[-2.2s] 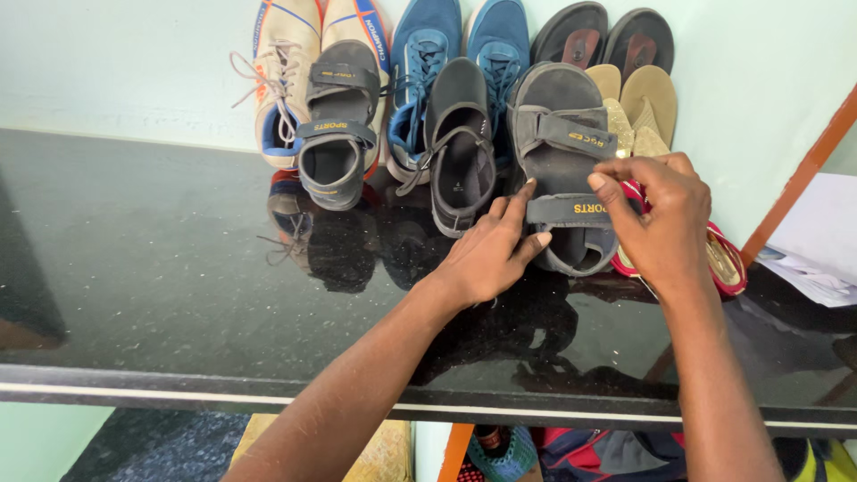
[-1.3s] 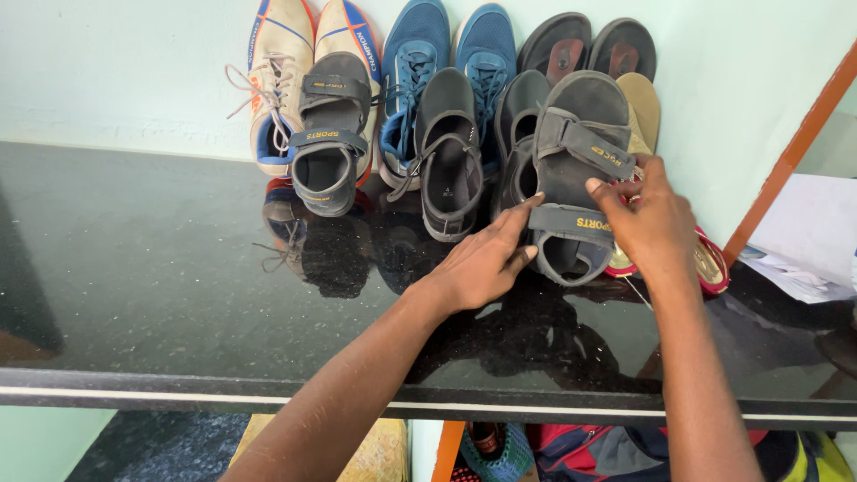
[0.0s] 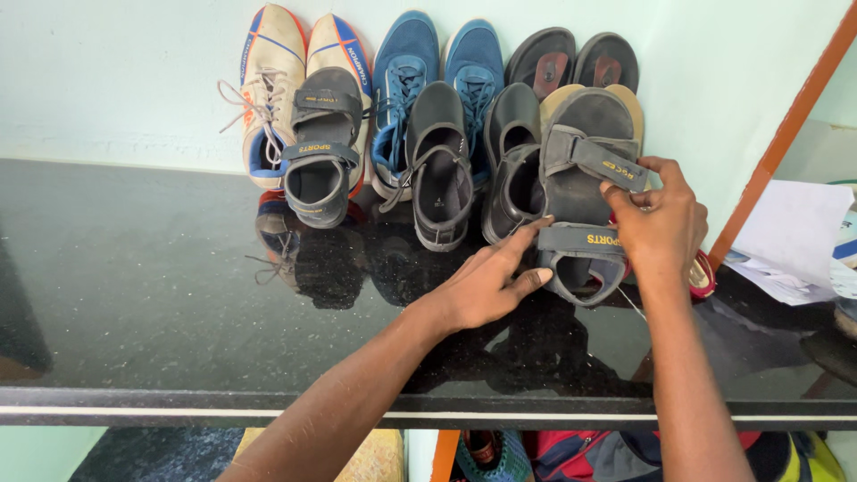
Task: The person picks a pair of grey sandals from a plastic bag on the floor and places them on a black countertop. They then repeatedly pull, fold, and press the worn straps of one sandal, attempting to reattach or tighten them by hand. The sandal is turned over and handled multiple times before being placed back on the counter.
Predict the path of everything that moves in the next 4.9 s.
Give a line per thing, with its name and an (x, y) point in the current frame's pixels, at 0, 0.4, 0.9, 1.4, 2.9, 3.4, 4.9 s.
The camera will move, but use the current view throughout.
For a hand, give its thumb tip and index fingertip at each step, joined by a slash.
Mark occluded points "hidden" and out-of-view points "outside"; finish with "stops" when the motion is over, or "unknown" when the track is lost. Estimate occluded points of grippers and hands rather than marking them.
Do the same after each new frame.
grey SPORTS sandal with yellow lettering: (589, 197) (565, 193) (563, 205) stops
left hand: (544, 279)/(546, 218) (546, 274)/(531, 210) (544, 278)/(536, 212) (544, 278)/(537, 212) (543, 279)/(541, 220) stops
right hand: (605, 186)/(638, 167) (618, 193)/(637, 166) (619, 190)/(625, 178) (615, 191)/(621, 180) (607, 188)/(611, 186) stops

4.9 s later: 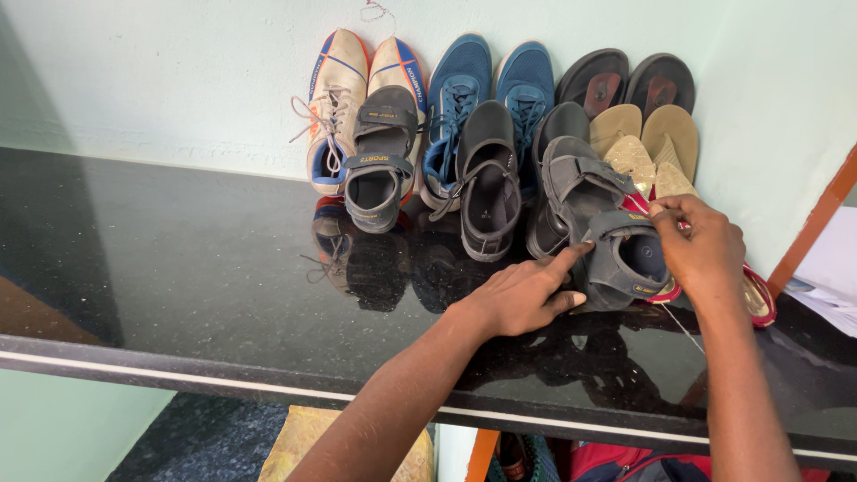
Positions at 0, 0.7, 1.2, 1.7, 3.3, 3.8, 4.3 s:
left hand: (581, 300)/(587, 238) (579, 302)/(586, 238) (579, 301)/(585, 237) (575, 302)/(584, 238) (530, 271)/(535, 215) (334, 250)/(317, 201) outside
right hand: (653, 208)/(660, 208) (652, 211)/(656, 209) (652, 210)/(659, 207) (652, 210)/(660, 208) (718, 192)/(711, 196) unknown

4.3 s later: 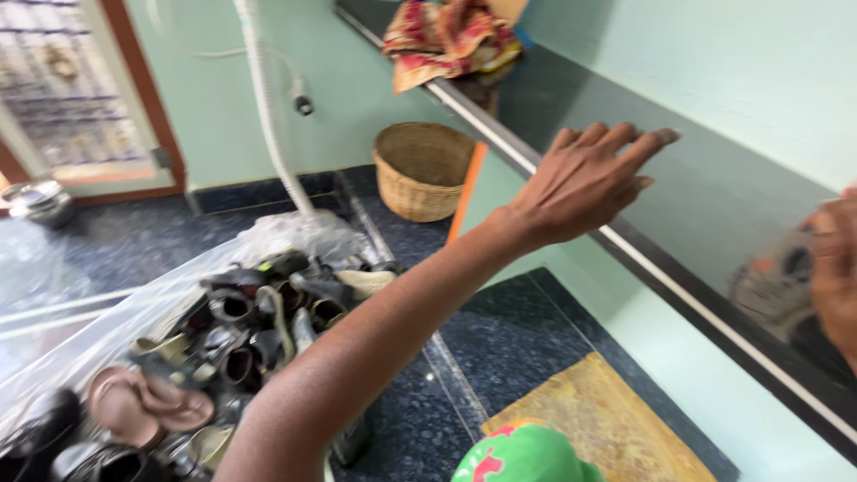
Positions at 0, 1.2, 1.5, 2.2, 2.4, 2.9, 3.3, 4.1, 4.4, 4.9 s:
olive-grey sandal with worn straps: hidden outside outside outside outside outside outside outside outside (160, 325)
left hand: (646, 183)/(670, 132) (287, 448)/(243, 436) (294, 447)/(248, 430) (300, 435)/(248, 425) (300, 435)/(248, 425) (299, 437)/(249, 426) (282, 445)/(246, 430) outside outside (158, 333)/(153, 331)
right hand: (802, 229)/(807, 230) (342, 363)/(343, 356) (338, 382)/(334, 371) (314, 433)/(289, 407) (313, 435)/(289, 409) (316, 444)/(294, 410) (309, 460)/(294, 427) outside (244, 468)/(229, 450) (235, 347)/(241, 304)

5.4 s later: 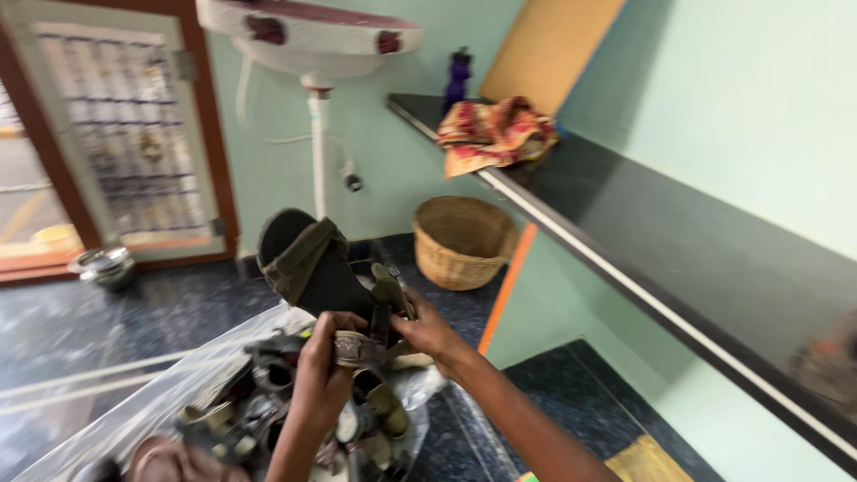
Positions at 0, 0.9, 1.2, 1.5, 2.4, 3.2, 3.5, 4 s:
olive-grey sandal with worn straps: (335, 288) (678, 238) (772, 264) (793, 263) (813, 273) (789, 282) (805, 284) (801, 281)
left hand: (346, 353)/(355, 330) (650, 242)/(672, 256) (744, 277)/(744, 263) (750, 251)/(745, 202) (815, 232)/(796, 256) (846, 260)/(789, 220) (798, 267)/(778, 271) (807, 239)/(786, 234)
right hand: (386, 316)/(389, 285) (696, 299)/(714, 282) (782, 325)/(808, 315) (791, 322)/(814, 316) (832, 313)/(839, 318) (802, 324)/(800, 315) (810, 324)/(828, 311) (797, 317)/(826, 304)

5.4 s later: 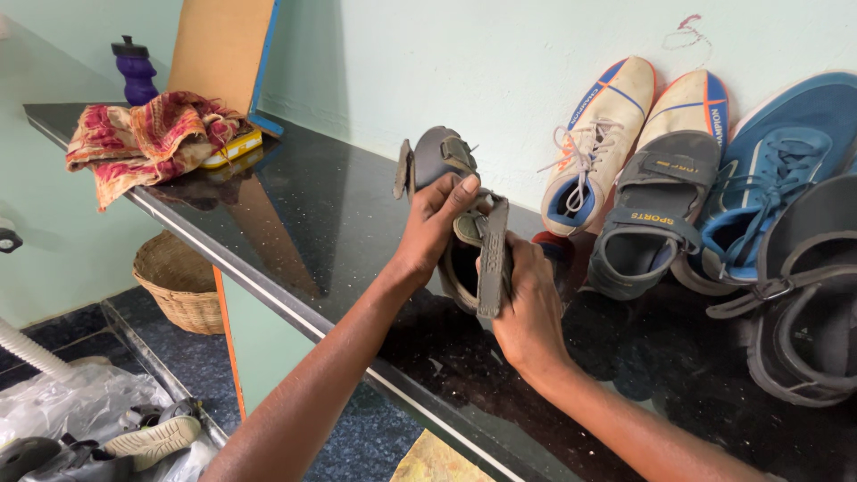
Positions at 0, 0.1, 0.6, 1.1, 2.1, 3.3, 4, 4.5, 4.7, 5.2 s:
olive-grey sandal with worn straps: (459, 221) (455, 222) (452, 224) (452, 228) (449, 235) (437, 245) (451, 241) (439, 242) stops
left hand: (472, 182)/(477, 204) (469, 183)/(468, 202) (464, 185)/(467, 200) (477, 201)/(466, 207) (466, 203)/(470, 192) (450, 195)/(455, 199) (446, 185)/(438, 178) (399, 166)/(401, 176) (404, 166)/(397, 172) (421, 175)/(406, 169)
right hand: (479, 265)/(502, 235) (480, 265)/(502, 234) (485, 266)/(500, 234) (490, 259)/(502, 232) (496, 265)/(501, 231) (463, 206)/(467, 213) (478, 195)/(466, 212) (458, 203)/(457, 213) (443, 221)/(450, 217) (444, 221)/(449, 220)

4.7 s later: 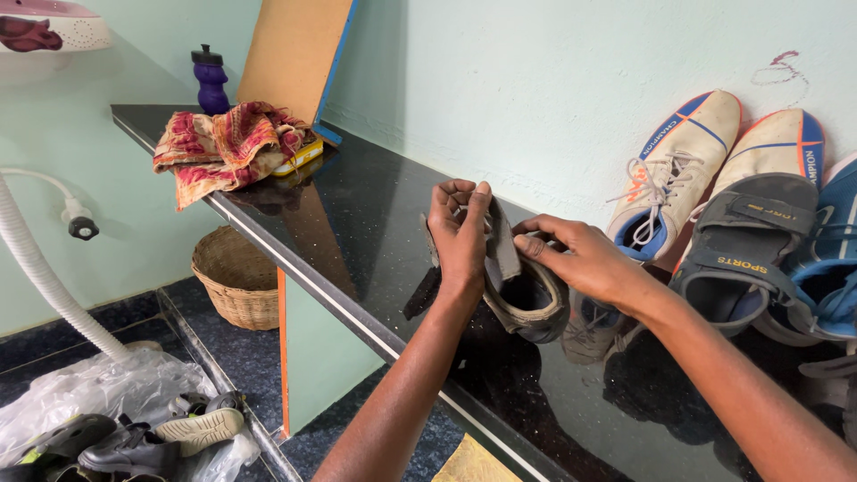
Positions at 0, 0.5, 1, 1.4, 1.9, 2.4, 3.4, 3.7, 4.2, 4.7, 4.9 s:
left hand: (483, 187)/(473, 193) (499, 197)/(482, 190) (510, 202)/(503, 197) (510, 204)/(506, 200) (509, 204)/(506, 201) (516, 206)/(511, 206) (523, 212)/(518, 213) (526, 216)/(521, 218) stops
right hand: (518, 244)/(520, 239) (519, 244)/(519, 242) (524, 244)/(524, 238) (524, 244)/(529, 242) (522, 246)/(534, 250) (520, 249)/(530, 250) (519, 259)/(533, 254) (519, 260)/(535, 251) stops

